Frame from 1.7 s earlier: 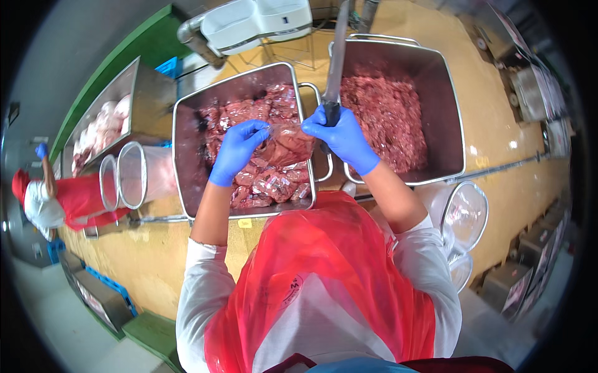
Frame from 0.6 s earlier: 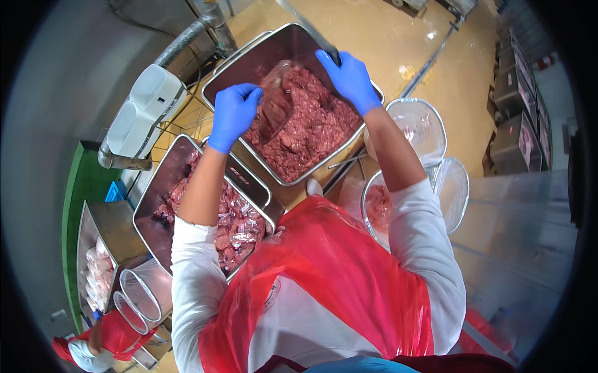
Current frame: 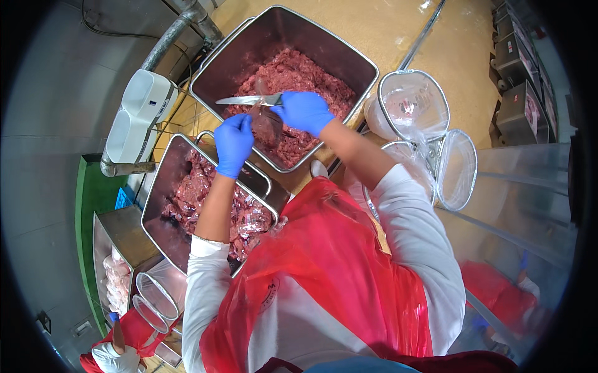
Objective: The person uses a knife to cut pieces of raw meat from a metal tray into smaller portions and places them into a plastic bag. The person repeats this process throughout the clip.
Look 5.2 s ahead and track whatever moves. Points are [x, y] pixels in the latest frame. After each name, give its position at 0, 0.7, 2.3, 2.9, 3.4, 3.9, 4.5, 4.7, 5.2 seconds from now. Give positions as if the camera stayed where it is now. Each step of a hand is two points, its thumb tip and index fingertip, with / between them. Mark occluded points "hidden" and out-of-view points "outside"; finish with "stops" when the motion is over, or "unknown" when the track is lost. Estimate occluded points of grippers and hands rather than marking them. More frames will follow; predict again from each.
black-handled knife: [257, 100] [329, 109] [290, 6] [304, 19] [453, 137] [414, 206] [403, 201] [399, 199] [388, 194]
clear plastic bag of meat: [265, 121] [287, 99] [309, 63] [307, 78] [377, 136] [385, 192] hidden hidden hidden
left hand: [250, 118]/[250, 118] [270, 90]/[277, 88] [226, 210]/[228, 209] [223, 224]/[225, 221] [236, 213]/[239, 209] [245, 218]/[246, 215] [249, 205]/[250, 206] [247, 172]/[246, 174] [248, 175]/[247, 175]
right hand: [280, 106]/[290, 103] [310, 130]/[312, 126] [305, 31]/[310, 26] [311, 55]/[323, 51] [419, 149]/[424, 159] [420, 214]/[425, 218] [417, 220]/[424, 231] [425, 241]/[428, 258] [389, 209]/[394, 225]

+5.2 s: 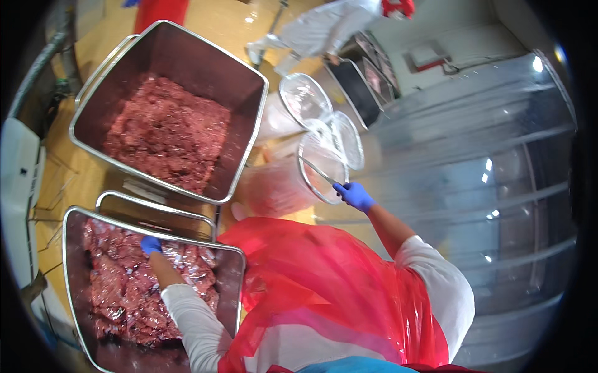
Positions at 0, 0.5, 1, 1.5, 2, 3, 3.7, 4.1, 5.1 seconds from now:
black-handled knife: [325, 177] [214, 168] [289, 158] [247, 165] [73, 188] [221, 142] [190, 147] [251, 129] [278, 17]
clear plastic bag of meat: hidden hidden hidden [133, 242] [145, 288] [197, 176] [205, 158] [232, 139] [233, 66]
left hand: [155, 236]/[153, 238] [142, 256]/[145, 257] [159, 230]/[160, 238] [140, 239]/[146, 242] [124, 325]/[138, 320] [198, 154]/[189, 162] [214, 165]/[208, 167] [236, 125]/[240, 129] [161, 139]/[172, 147]
right hand: [335, 187]/[341, 198] [239, 184]/[239, 181] [299, 174]/[304, 177] [271, 189]/[278, 183] [134, 255]/[133, 239] [244, 149]/[245, 143] [220, 154]/[216, 148] [261, 146]/[257, 150] [260, 30]/[267, 33]

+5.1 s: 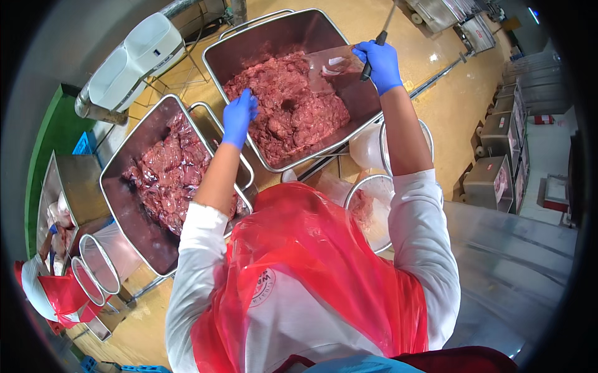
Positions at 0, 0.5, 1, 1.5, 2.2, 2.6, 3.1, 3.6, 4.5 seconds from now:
black-handled knife: [381, 37] [366, 69] [430, 268] [379, 213] [202, 105] [302, 40] [334, 150] [362, 97] [403, 79]
clear plastic bag of meat: [331, 68] [328, 85] [408, 231] [365, 209] hidden hidden hidden hidden hidden
clear plastic bag of meat: hidden hidden hidden [209, 168] [206, 177] [258, 109] [276, 102] [283, 124] [333, 99]
left hand: [245, 92]/[253, 102] [207, 198]/[210, 200] [221, 172]/[219, 169] [211, 173]/[212, 174] [200, 154]/[199, 153] [235, 113]/[232, 110] [273, 85]/[262, 87] [270, 95]/[267, 106] [297, 80]/[297, 84]
right hand: [360, 44]/[366, 49] [357, 70]/[354, 73] [422, 258]/[418, 267] [365, 221]/[368, 225] [201, 158]/[208, 153] [277, 56]/[283, 61] [341, 169]/[351, 169] [356, 108]/[359, 116] [372, 82]/[381, 88]

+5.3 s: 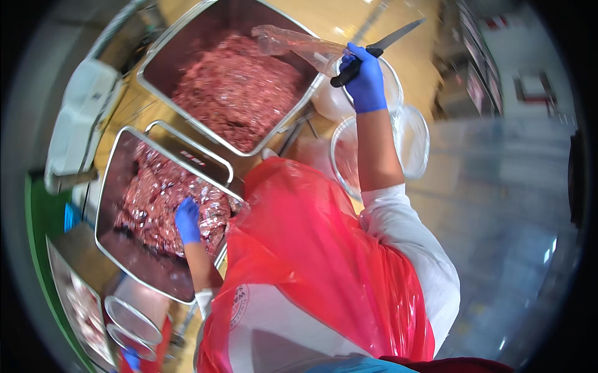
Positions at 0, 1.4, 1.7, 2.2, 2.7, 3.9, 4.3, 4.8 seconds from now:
black-handled knife: [378, 48] hidden hidden [297, 116] [125, 132] [281, 59] [290, 93] [324, 5]
clear plastic bag of meat: hidden hidden hidden [181, 184] [154, 213] [230, 116] [272, 70] [267, 46]
left hand: [189, 202]/[190, 196] [219, 209]/[220, 212] [210, 195]/[215, 198] [188, 185]/[187, 185] [149, 239]/[143, 238] [216, 111]/[220, 111] [251, 60]/[256, 58] [224, 47]/[232, 55]
right hand: [354, 46]/[359, 51] [379, 187]/[387, 192] [407, 199]/[411, 210] [303, 147]/[312, 149] [146, 180]/[150, 168] [290, 79]/[296, 88] [276, 107]/[277, 107] [297, 13]/[304, 16]

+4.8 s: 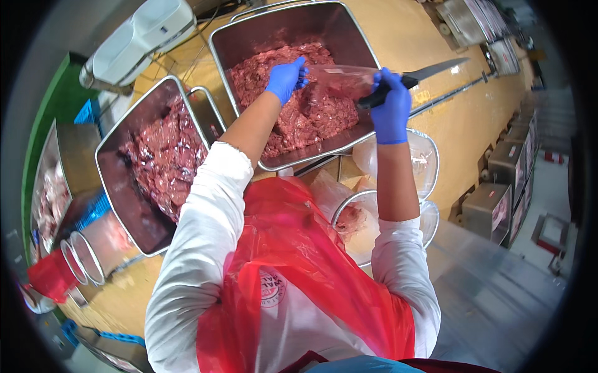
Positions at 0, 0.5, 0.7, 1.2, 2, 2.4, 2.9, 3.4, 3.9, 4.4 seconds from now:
black-handled knife: [414, 77] [379, 78] [377, 107] [422, 272] [158, 83] [247, 38] [302, 83] [357, 56] [316, 165] [316, 90]
clear plastic bag of meat: [338, 84] [327, 82] [331, 109] [389, 231] hidden hidden hidden hidden hidden hidden
clear plastic bag of meat: hidden hidden hidden hidden [135, 147] [180, 124] [258, 139] [281, 99] [262, 131] [262, 127]
left hand: [300, 59]/[303, 71] [199, 163]/[201, 166] [190, 143]/[191, 144] [178, 106]/[179, 104] [132, 134]/[131, 124] [167, 147]/[163, 138] [235, 133]/[233, 128] [234, 111]/[232, 110] [258, 110]/[255, 109] [241, 125]/[241, 127]
right hand: [384, 71]/[389, 77] [357, 81]/[354, 81] [361, 118]/[363, 120] [400, 267]/[400, 271] [151, 132]/[159, 127] [203, 93]/[221, 92] [279, 118]/[288, 120] [312, 78]/[323, 85] [325, 184]/[337, 185] [318, 103]/[323, 109]

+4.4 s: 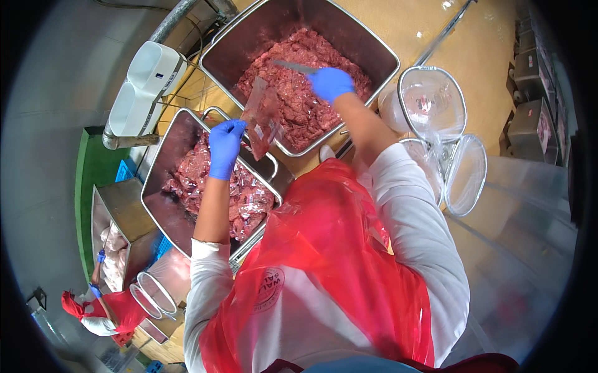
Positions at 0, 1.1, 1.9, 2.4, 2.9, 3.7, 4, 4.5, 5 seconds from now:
black-handled knife: [301, 68] [374, 59] [360, 65] [499, 236] [389, 160] [254, 60] outside [335, 117] [285, 80]
clear plastic bag of meat: [262, 118] [309, 60] [307, 77] [459, 207] [378, 196] hidden hidden hidden hidden
clear plastic bag of meat: hidden hidden hidden [208, 160] [213, 164] [245, 143] [283, 87] [280, 93] [203, 81]
left hand: [243, 124]/[246, 126] [271, 39]/[274, 46] [246, 186]/[246, 189] [214, 166]/[211, 165] [209, 176]/[209, 175] [233, 150]/[219, 131] [250, 98]/[248, 98] [273, 91]/[274, 93] [191, 87]/[194, 89]
right hand: [308, 79]/[317, 82] [351, 65]/[356, 65] [350, 69]/[349, 71] [481, 234]/[478, 236] [376, 170]/[382, 165] [247, 125]/[261, 113] [304, 36]/[319, 37] [353, 137]/[367, 135] [299, 94]/[314, 91]

